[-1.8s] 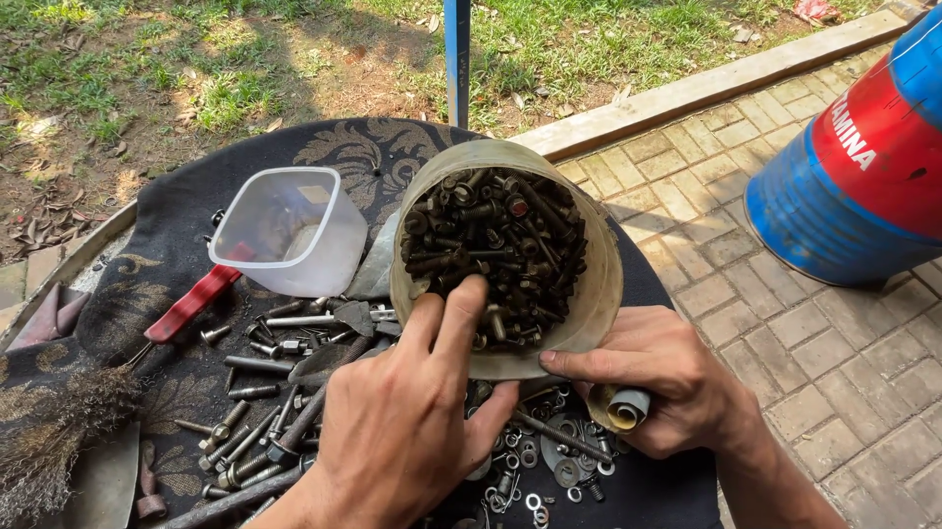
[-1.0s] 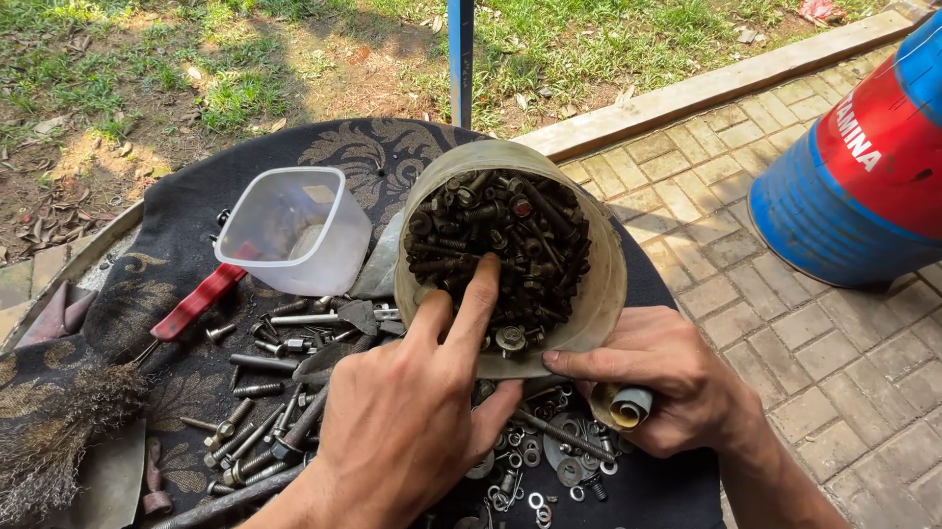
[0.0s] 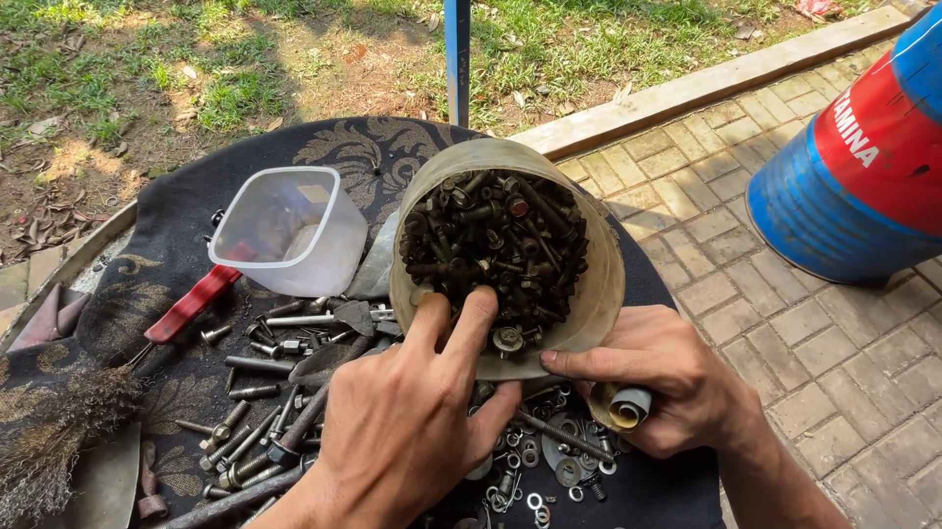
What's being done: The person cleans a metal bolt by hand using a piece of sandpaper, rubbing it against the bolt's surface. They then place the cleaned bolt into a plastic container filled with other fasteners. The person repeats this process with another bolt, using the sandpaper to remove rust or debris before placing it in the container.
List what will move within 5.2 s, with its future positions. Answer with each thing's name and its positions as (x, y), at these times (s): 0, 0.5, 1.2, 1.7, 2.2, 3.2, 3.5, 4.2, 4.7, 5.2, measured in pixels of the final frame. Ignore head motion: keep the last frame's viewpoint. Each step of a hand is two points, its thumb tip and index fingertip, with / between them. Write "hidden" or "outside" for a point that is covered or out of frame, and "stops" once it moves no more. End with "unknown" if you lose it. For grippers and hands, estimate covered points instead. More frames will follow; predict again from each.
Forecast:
beige plastic tub of bolts: (508, 257) (508, 257) (513, 252) (515, 252) (529, 236) (526, 175) stops
curled gray sandpaper: (624, 407) (625, 408) (629, 404) (631, 402) (632, 391) (675, 391) (533, 355) (406, 314) (396, 329) (363, 334)
short hex flange bolt: hidden hidden hidden hidden (490, 343) (362, 383) (372, 399) (360, 405) (286, 417) (306, 422)
left hand: (514, 385)/(487, 295) (517, 381)/(452, 274) (520, 381)/(486, 224) (502, 330)/(485, 299) (478, 350)/(477, 341) (335, 385)/(378, 377) (357, 420)/(356, 403) (341, 440)/(377, 392) (279, 432)/(288, 406) (284, 426)/(292, 414)
right hand: (581, 383)/(545, 359) (581, 386)/(545, 360) (586, 381)/(550, 356) (586, 377)/(552, 353) (580, 371)/(556, 343) (629, 401)/(601, 357) (475, 391)/(467, 348) (394, 333)/(414, 280) (376, 341)/(394, 334) (378, 467)/(350, 438)

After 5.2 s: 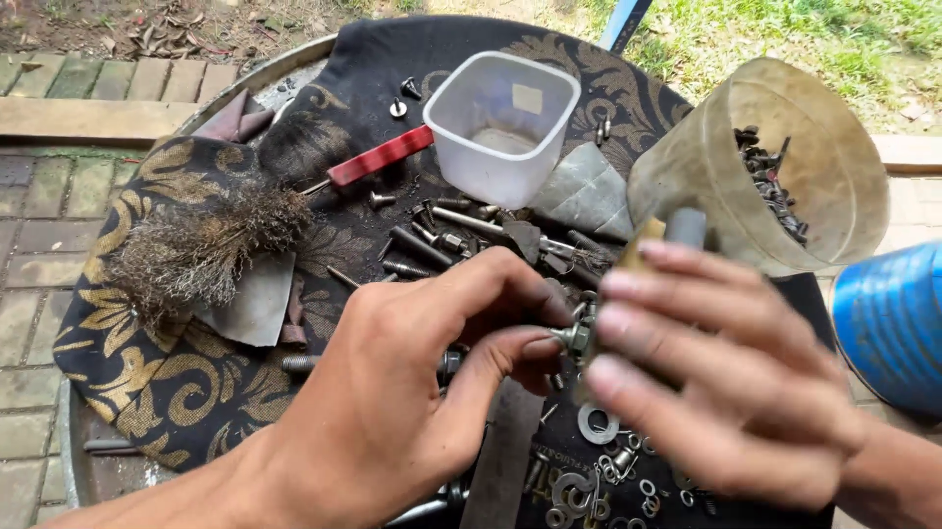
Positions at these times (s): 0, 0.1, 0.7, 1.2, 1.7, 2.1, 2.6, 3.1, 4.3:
curled gray sandpaper: (651, 272) (652, 290) (701, 260) (687, 284) (696, 296) (767, 280) (746, 275) (683, 227) (674, 289)
short hex flange bolt: (571, 338) (567, 341) (576, 345) (583, 351) (584, 350) (603, 363) (597, 356) hidden hidden
left hand: (545, 333)/(554, 324) (543, 336)/(548, 337) (561, 339)/(552, 355) (565, 345)/(560, 361) (577, 347)/(566, 369) (582, 355)/(581, 381) (583, 352)/(572, 379) (549, 339)/(559, 341) (383, 280)/(394, 259)
right hand: (619, 413)/(595, 372) (596, 401)/(574, 390) (629, 362)/(596, 356) (611, 417)/(592, 396) (619, 439)/(588, 416) (640, 354)/(652, 367) (652, 376)/(623, 375) (630, 287)/(613, 274) (659, 349)/(601, 354)

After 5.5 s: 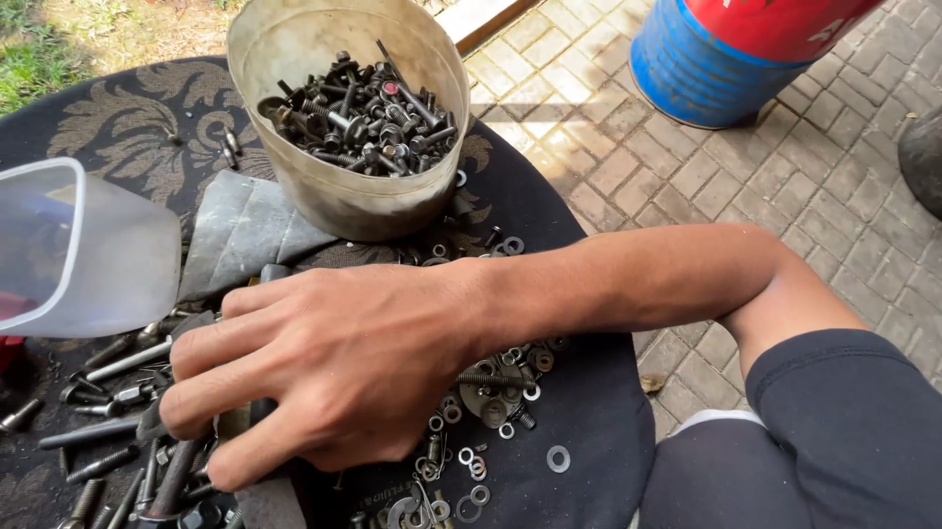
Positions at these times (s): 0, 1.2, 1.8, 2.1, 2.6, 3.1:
curled gray sandpaper: (253, 360) (210, 452) (141, 453) (101, 459) (169, 506) (136, 433)
right hand: (263, 434)/(237, 458) (244, 403)/(173, 330) outside outside/(227, 528) outside outside

